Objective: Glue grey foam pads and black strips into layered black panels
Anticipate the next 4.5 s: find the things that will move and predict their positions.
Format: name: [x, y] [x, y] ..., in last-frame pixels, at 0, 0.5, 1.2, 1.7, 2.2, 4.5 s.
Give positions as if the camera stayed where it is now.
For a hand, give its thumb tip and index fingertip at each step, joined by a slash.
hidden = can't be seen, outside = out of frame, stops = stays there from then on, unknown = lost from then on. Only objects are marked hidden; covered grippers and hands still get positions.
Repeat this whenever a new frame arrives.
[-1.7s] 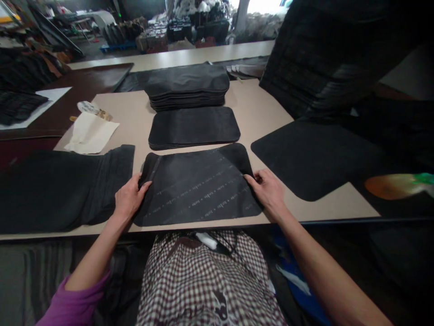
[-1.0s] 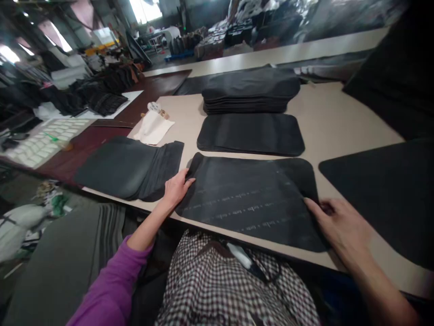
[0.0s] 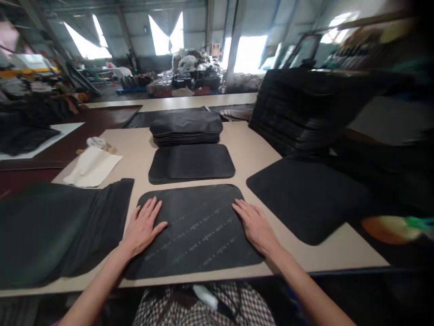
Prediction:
plain black rounded panel: [35, 231] [35, 231] [35, 231] [35, 231] [35, 231] outside
left hand: [165, 222]/[163, 202] [164, 206]/[162, 190] [163, 243]/[161, 217] [153, 199]/[150, 189] [156, 201]/[151, 196] [74, 248]/[72, 229]
right hand: [248, 219]/[234, 206] [226, 200]/[227, 185] [233, 238]/[240, 212] [234, 192]/[236, 183] [229, 194]/[233, 187] unknown

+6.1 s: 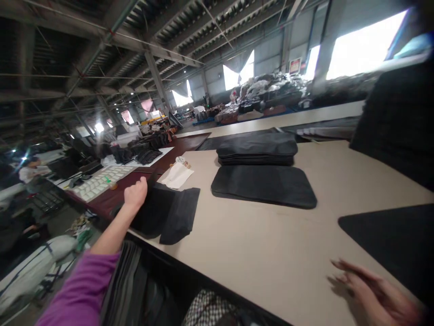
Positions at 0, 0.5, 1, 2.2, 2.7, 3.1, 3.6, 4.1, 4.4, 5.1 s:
plain black rounded panel: [148, 206] [230, 217] [256, 250] [244, 244] stops
amber glue bottle with green nozzle: hidden hidden hidden hidden [207, 232] [200, 232] [212, 213] [246, 211] [317, 230] outside
left hand: [146, 184]/[146, 185] [178, 173]/[174, 170] [201, 227]/[198, 223] [257, 270]/[256, 240] [254, 275]/[247, 243] [248, 275]/[253, 260] [247, 267]/[245, 241] [251, 271]/[249, 243] [253, 273]/[252, 244] [253, 273]/[254, 247]

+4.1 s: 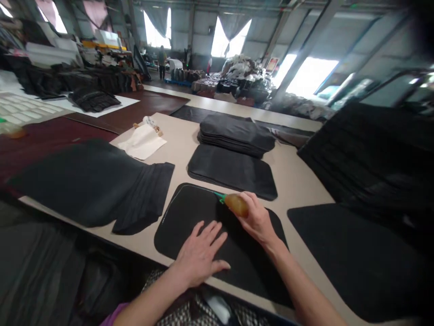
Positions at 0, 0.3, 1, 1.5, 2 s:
amber glue bottle with green nozzle: [236, 205] [297, 231] outside outside [209, 282]
left hand: [231, 267]/[229, 235] [230, 266]/[231, 236] [228, 264]/[231, 239] [215, 241]/[219, 226] [181, 217]/[182, 220]
right hand: [236, 209]/[237, 195] [293, 236]/[296, 220] outside outside [205, 287]/[214, 264]

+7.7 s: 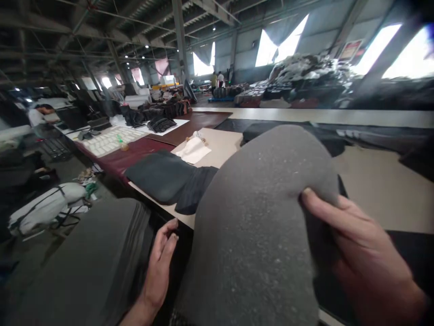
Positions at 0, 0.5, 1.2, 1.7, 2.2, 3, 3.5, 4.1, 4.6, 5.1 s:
grey foam pad: [195, 236] [323, 246] [278, 232] [280, 234] [280, 236] [283, 243] [285, 243] [280, 235] stops
left hand: [169, 238]/[174, 225] [213, 224]/[214, 221] [225, 206]/[218, 202] [228, 210]/[220, 205] [226, 211]/[222, 206] [224, 210]/[221, 200] [245, 222]/[249, 203] [246, 227]/[253, 211] [253, 236]/[266, 224] [265, 228]/[277, 219]

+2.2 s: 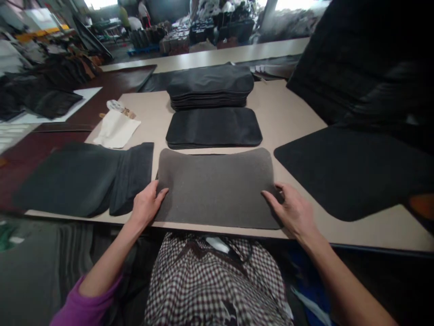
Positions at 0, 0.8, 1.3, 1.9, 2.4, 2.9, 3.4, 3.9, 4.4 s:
left hand: [167, 190]/[162, 186] [165, 189]/[159, 180] [184, 193]/[182, 173] [190, 194]/[193, 176] [197, 200]/[204, 184] [200, 191]/[208, 177] [242, 208]/[260, 195] [237, 177]/[249, 162] [263, 184]/[276, 174]
right hand: [266, 193]/[272, 182] [265, 202]/[257, 193] [268, 199]/[258, 190] [284, 185]/[278, 181] [253, 226]/[240, 212] [233, 220]/[219, 209] [224, 219]/[207, 210] [219, 216]/[206, 209] [219, 216]/[206, 209]

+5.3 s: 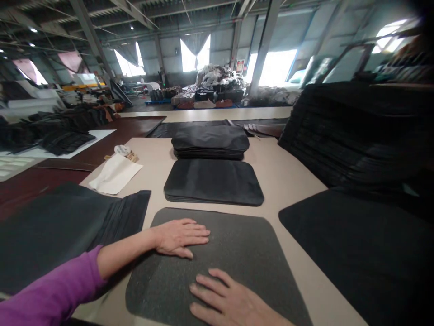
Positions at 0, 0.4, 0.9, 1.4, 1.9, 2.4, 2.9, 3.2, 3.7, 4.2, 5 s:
left hand: [192, 261]/[211, 242] [191, 236]/[201, 213] [189, 256]/[204, 237] [203, 244]/[213, 231] [200, 279]/[206, 256] [205, 264]/[207, 252] [204, 266]/[206, 259] [208, 276]/[225, 268] [219, 273]/[238, 255] [225, 247]/[234, 224] [218, 244]/[227, 227]
right hand: [211, 325]/[192, 310] outside/[187, 315] outside/[189, 311] outside/[198, 306] [219, 292]/[212, 265] [220, 269]/[213, 263] outside/[204, 292] outside/[208, 295] unknown

